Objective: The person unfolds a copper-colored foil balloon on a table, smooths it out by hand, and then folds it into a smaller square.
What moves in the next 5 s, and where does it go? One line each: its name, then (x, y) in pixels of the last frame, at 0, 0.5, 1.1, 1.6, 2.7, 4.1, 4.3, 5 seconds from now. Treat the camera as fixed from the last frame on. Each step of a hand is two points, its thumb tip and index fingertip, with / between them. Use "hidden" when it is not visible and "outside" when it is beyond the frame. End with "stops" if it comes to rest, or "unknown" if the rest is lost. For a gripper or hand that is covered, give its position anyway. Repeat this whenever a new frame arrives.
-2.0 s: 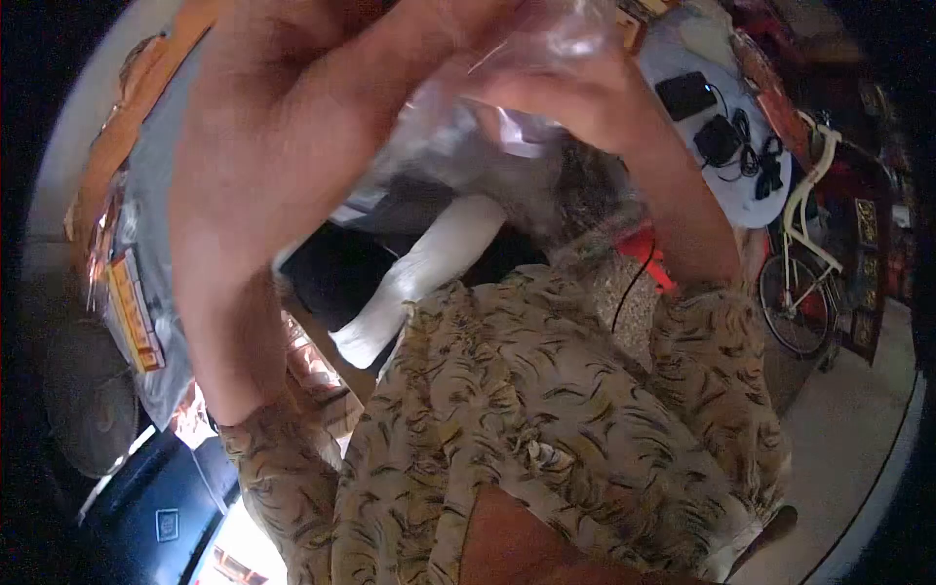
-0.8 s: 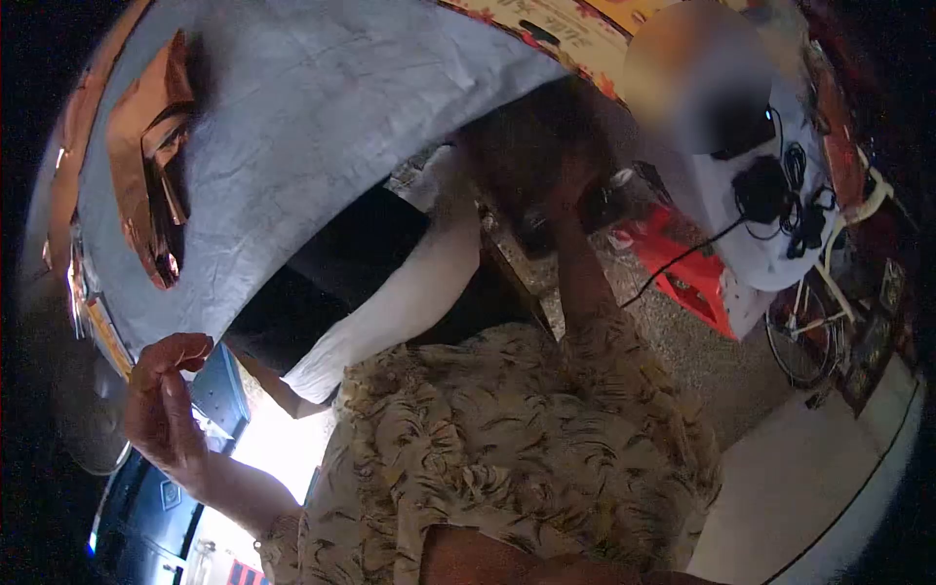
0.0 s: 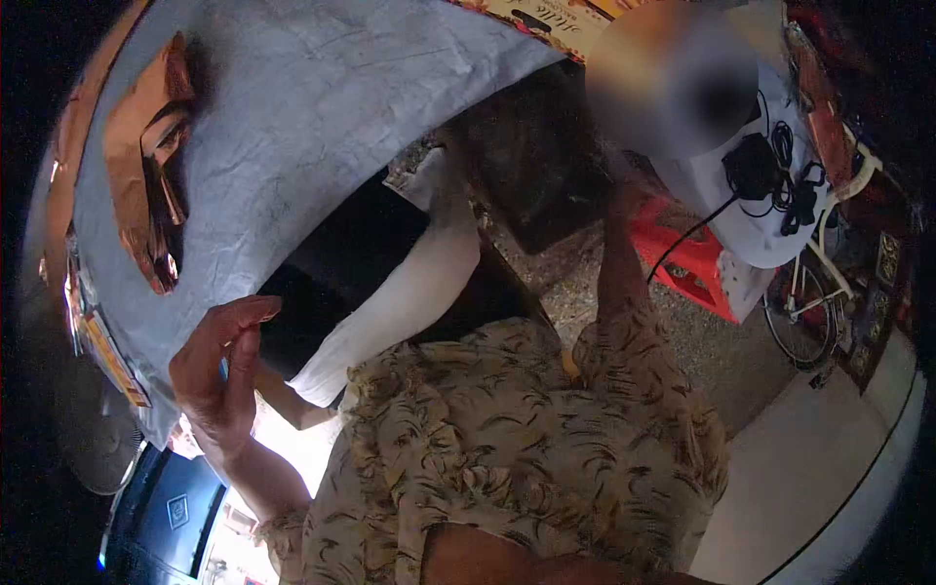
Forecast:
stack of copper foil letter A balloons: (148, 161) (148, 161) (148, 161) (148, 161) (136, 183) (182, 190) (173, 205) (175, 219)
left hand: (247, 326)/(260, 307) (236, 308)/(248, 292) (231, 324)/(241, 307) (147, 361)/(142, 342) (70, 289)/(54, 271) (86, 219)/(76, 217) (101, 247)/(110, 235) (227, 353)/(243, 333)
right hand: (613, 171)/(631, 164) (519, 121)/(522, 111) (502, 129)/(501, 121) (350, 227)/(324, 196) (102, 230)/(66, 200) (183, 296)/(160, 298) (186, 270)/(156, 283) (230, 350)/(157, 308)

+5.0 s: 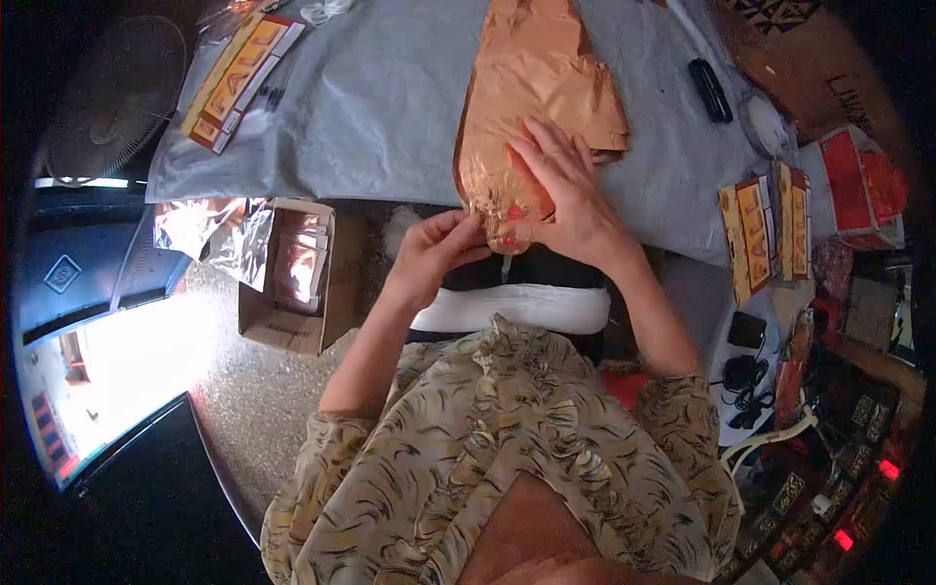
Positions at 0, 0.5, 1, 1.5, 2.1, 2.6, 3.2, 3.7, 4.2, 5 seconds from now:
stack of copper foil letter A balloons: (531, 114) (536, 106) (541, 99) (539, 100) (576, 98) (557, 101) (560, 122) (561, 115) (547, 135) (556, 112)
left hand: (474, 220)/(489, 224) (474, 218)/(485, 213) (491, 214)/(505, 211) (489, 211)/(497, 199) (507, 213)/(519, 234) (505, 210)/(509, 217) (603, 113)/(607, 75) (574, 17)/outside (529, 43)/(515, 5) outside
right hand: (507, 226)/(515, 138) (497, 271)/(507, 172) (500, 237)/(522, 166) (531, 198)/(546, 157) (753, 126)/(749, 128) (730, 164)/(732, 167) (721, 184)/(721, 183) (716, 184)/(711, 175) (705, 186)/(711, 178) (596, 12)/outside

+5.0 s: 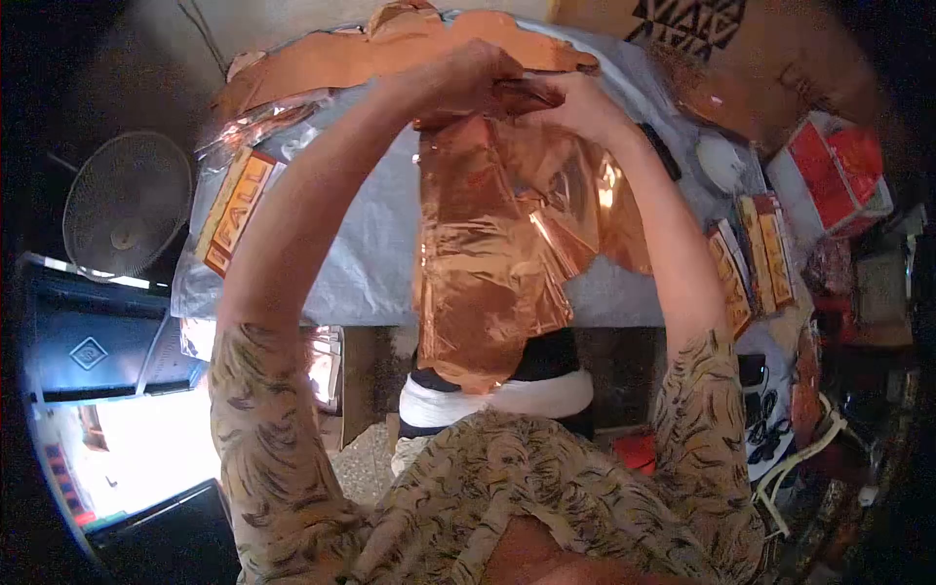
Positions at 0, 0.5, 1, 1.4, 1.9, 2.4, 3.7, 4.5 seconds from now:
stack of copper foil letter A balloons: (512, 219) (482, 207) (479, 221) (455, 291) (470, 268) (473, 247) (499, 216) (492, 249)
single copper foil letter A balloon: hidden hidden hidden (521, 207) (548, 198) (541, 192) (584, 219) (600, 45)
left hand: (509, 110)/(507, 92) (445, 202)/(433, 179) (437, 207)/(442, 192) (443, 217)/(443, 196) (446, 202)/(444, 184) (458, 160)/(452, 141) (519, 174)/(518, 148) (546, 193)/(541, 164)
right hand: (518, 123)/(511, 83) (513, 117)/(528, 85) (479, 255)/(483, 230) (586, 194)/(583, 185) (632, 197)/(658, 164) (486, 284)/(487, 245) (651, 196)/(683, 167) (676, 7)/(681, 5)

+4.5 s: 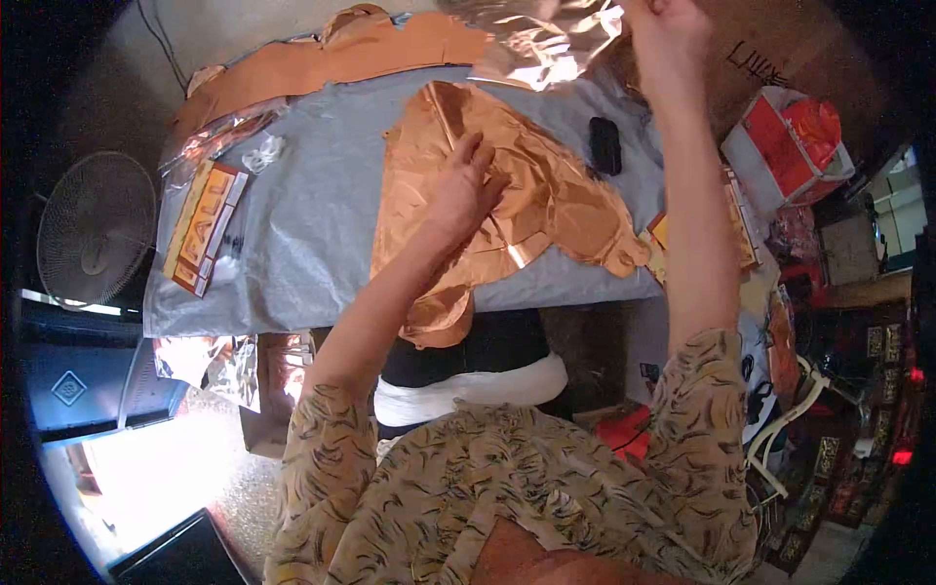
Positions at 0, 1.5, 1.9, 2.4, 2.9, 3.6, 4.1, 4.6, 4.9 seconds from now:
single copper foil letter A balloon: (541, 32) (472, 128) (501, 122) (508, 113) (488, 103) (463, 145) (470, 108) (463, 195) (466, 205)
left hand: (500, 181)/(494, 152) (452, 86)/(454, 94) (508, 70)/(504, 66) (471, 54)/(466, 69) (453, 0)/(456, 11) (350, 49)/(349, 60) (306, 35)/(307, 49) (344, 268)/(355, 256) (378, 336)/(394, 301)
right hand: outside (596, 198)/(610, 172) (513, 127)/(540, 88) (556, 103)/(547, 109) (509, 22)/(515, 31) (588, 61)/(580, 60) (616, 45)/(605, 40) (595, 174)/(576, 164) (580, 183)/(569, 173)

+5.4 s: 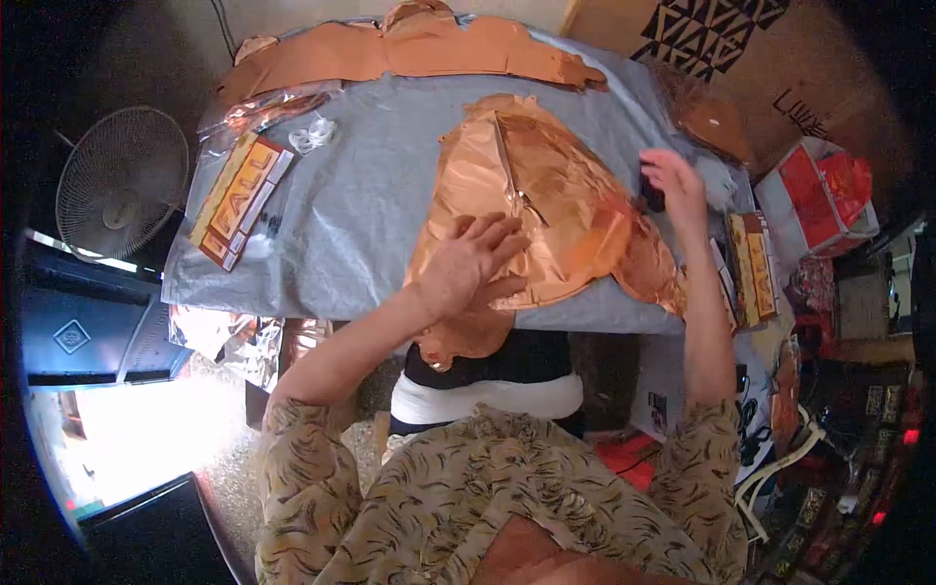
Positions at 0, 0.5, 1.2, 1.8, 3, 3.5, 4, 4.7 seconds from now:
stack of copper foil letter A balloons: (519, 227) (519, 227) (522, 212) (522, 199) hidden hidden (719, 72) (708, 105)
single copper foil letter A balloon: (524, 212) (508, 201) (517, 190) (518, 180) hidden hidden hidden hidden
left hand: (519, 286)/(526, 240) (511, 290)/(513, 241) (525, 261)/(524, 212) (528, 246)/(529, 195) unknown
right hand: (656, 165)/(647, 152) (489, 132)/(476, 110) (520, 111)/(518, 100) (501, 107)/(491, 84) unknown

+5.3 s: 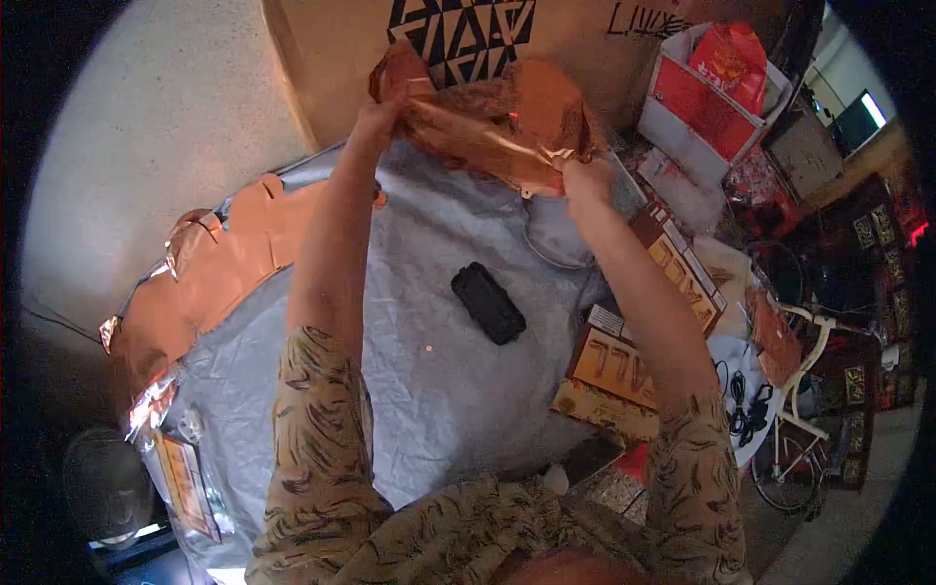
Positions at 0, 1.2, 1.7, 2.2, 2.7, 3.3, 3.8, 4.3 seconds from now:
left hand: (412, 95)/(415, 92) (491, 192)/(493, 179) (385, 228)/(382, 188) (256, 297)/(239, 265) (256, 294)/(248, 272) (270, 279)/(260, 259) (260, 280)/(254, 261) (472, 206)/(493, 186)
right hand: (552, 158)/(564, 156) (543, 184)/(541, 169) (493, 170)/(486, 139) (320, 184)/(344, 176) (315, 203)/(334, 196) (355, 175)/(366, 167) (362, 174)/(350, 157) (593, 156)/(583, 142)

